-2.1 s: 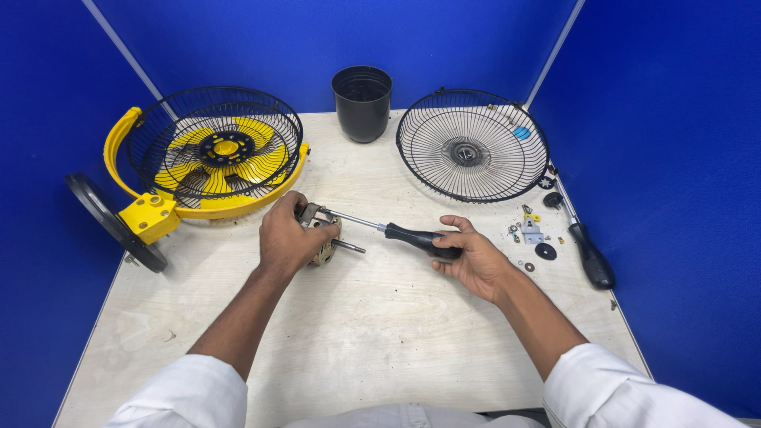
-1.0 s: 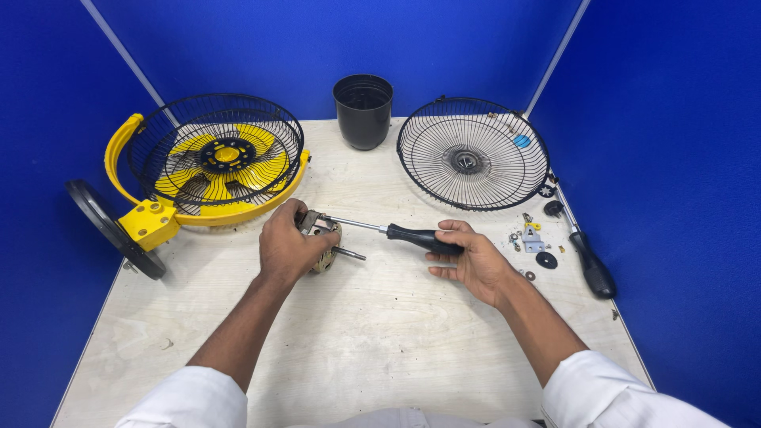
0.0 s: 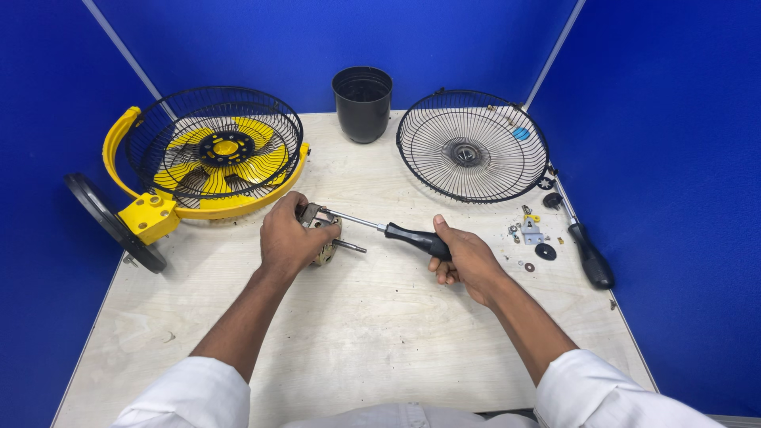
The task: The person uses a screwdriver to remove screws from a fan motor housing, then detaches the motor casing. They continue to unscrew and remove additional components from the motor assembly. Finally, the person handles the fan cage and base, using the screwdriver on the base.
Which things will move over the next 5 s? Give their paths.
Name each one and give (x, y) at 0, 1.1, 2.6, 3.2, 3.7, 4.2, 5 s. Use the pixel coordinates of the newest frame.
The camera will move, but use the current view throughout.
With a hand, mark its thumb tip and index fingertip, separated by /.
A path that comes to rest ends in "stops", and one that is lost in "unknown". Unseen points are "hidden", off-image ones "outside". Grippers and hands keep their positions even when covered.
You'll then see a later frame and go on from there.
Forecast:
black-handled screwdriver: (401, 234) (398, 235) (393, 233) (381, 240) (375, 241) (380, 241) (383, 237)
left hand: (338, 231)/(310, 214) (338, 231)/(308, 212) (334, 229)/(304, 203) (326, 239)/(300, 204) stops
right hand: (435, 222)/(428, 249) (433, 225)/(420, 251) (410, 243)/(405, 234) (391, 260)/(389, 242) (380, 256)/(379, 235) (386, 259)/(384, 241) (393, 253)/(387, 231)

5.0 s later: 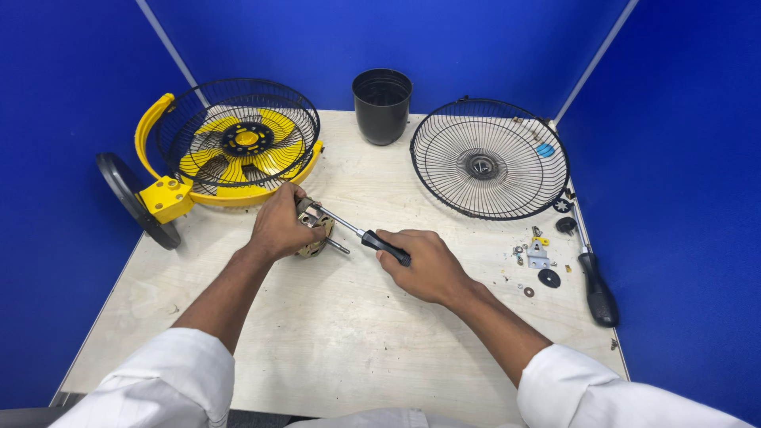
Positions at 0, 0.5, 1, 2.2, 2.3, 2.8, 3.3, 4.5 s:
metal fan motor: (314, 227) (312, 225) (302, 222) (344, 233) (342, 233) (342, 242) (348, 238) (363, 217)
black-handled screwdriver: (373, 240) (375, 237) (410, 238) (397, 226) stops
left hand: (326, 234)/(302, 199) (324, 235)/(299, 198) (319, 236)/(290, 213) (344, 276)/(333, 225) (346, 279)/(322, 215) (324, 243)/(346, 225) (325, 230)/(350, 218) (348, 187)/(358, 197)
right hand: (381, 257)/(380, 234) (374, 250)/(374, 239) (405, 254)/(416, 238) (356, 222)/(359, 220) (360, 227)/(358, 223) (361, 243)/(358, 224) (380, 244)/(384, 235) (478, 249)/(482, 245)

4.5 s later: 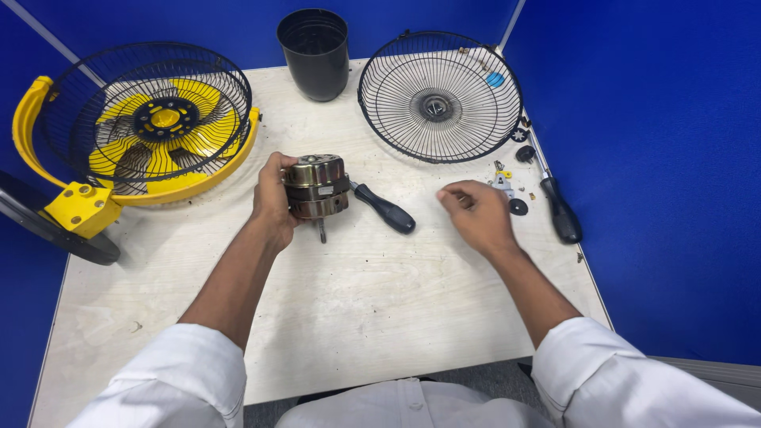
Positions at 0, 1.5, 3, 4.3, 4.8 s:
metal fan motor: (316, 188) (282, 180) (281, 158) (281, 158) (300, 162)
black-handled screwdriver: (371, 199) (371, 199) (369, 193) (387, 200) (387, 200)
left hand: (291, 158)/(305, 167) (185, 189)/(180, 193) (239, 183)/(248, 183) (111, 168)/(92, 149) (307, 167)/(286, 164)
right hand: (443, 197)/(445, 192) (323, 197)/(329, 170) (362, 205)/(374, 186) (243, 168)/(263, 163) (308, 200)/(339, 130)

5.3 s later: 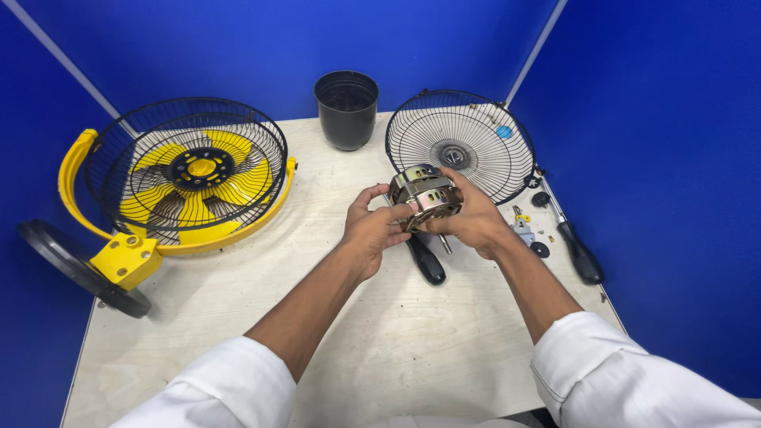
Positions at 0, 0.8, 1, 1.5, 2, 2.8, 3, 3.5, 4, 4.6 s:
metal fan motor: (424, 199) (456, 148) (492, 136) (497, 150) (470, 239) (474, 233) (479, 239) stops
yellow fan stand with black base and cage: (153, 209) (153, 209) (153, 209) (153, 209) (153, 209) (153, 209) (153, 209) (153, 209) (150, 207) (198, 213)
left hand: (416, 209)/(390, 189) (435, 185)/(414, 168) (433, 187)/(415, 170) (431, 199)/(423, 175) (410, 235)/(391, 226) (397, 296)/(402, 281) (387, 296)/(395, 284) (333, 304)/(333, 287) (244, 215)/(251, 216) (278, 268)/(274, 264)
right hand: (424, 233)/(443, 170) (460, 173)/(474, 128) (481, 158)/(509, 119) (498, 179)/(520, 131) (487, 271)/(483, 213) (485, 267)/(483, 242) (428, 316)/(430, 295) (356, 350)/(357, 300) (325, 264)/(333, 244) (338, 199)/(322, 210)

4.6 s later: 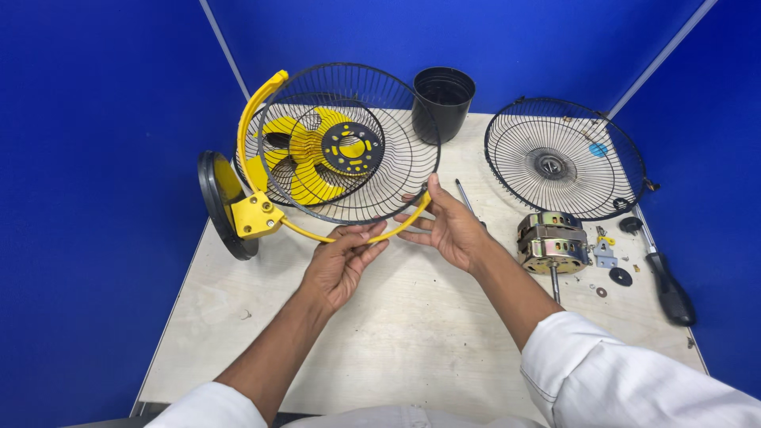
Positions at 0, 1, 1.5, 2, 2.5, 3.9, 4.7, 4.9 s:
black-handled screwdriver: (471, 210) (471, 210) (494, 238) (516, 233) (508, 218) (528, 227) (460, 217) (411, 234)
yellow fan stand with black base and cage: (301, 174) (356, 227) (361, 224) (347, 214) (330, 203) (351, 194) (342, 206) (341, 212)
left hand: (365, 234)/(362, 229) (396, 281)/(387, 267) (434, 293)/(430, 290) (432, 270)/(438, 267) (431, 233)/(421, 225) (450, 237)/(442, 237) (292, 265)/(317, 259) (248, 255)/(308, 245)
right hand: (433, 180)/(412, 189) (467, 275)/(474, 297) (501, 281)/(514, 256) (548, 232)/(520, 228) (547, 230)/(529, 227) (579, 227)/(559, 218) (503, 230)/(489, 219) (441, 247)/(431, 232)

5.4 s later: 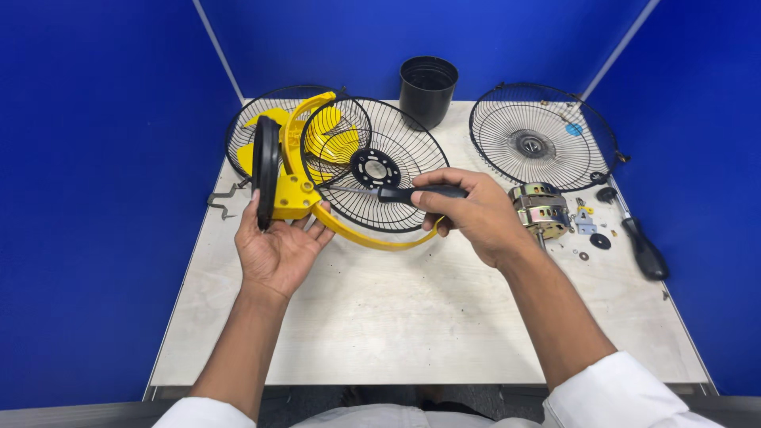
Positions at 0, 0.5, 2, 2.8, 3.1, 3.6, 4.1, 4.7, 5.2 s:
black-handled screwdriver: (398, 195) (539, 133) (713, 132) (682, 150) (673, 157) (696, 138) (694, 121) (668, 141) (695, 131)
yellow fan stand with black base and cage: (327, 178) (375, 108) (477, 72) (489, 83) (490, 92) (499, 95) (501, 96) (509, 105) (517, 99)
left hand: (259, 196)/(295, 184) (414, 139)/(391, 102) (561, 143)/(515, 98) (561, 158)/(533, 114) (557, 168)/(527, 115) (564, 171)/(531, 116) (562, 170)/(543, 128) (557, 181)/(540, 136) (568, 172)/(552, 128)
right hand: (418, 200)/(414, 189) (586, 137)/(575, 130) outside (741, 160)/(722, 143) (733, 167)/(714, 150) (755, 132)/(721, 138) (739, 129)/(718, 105) (703, 166)/(683, 129) (726, 138)/(718, 110)

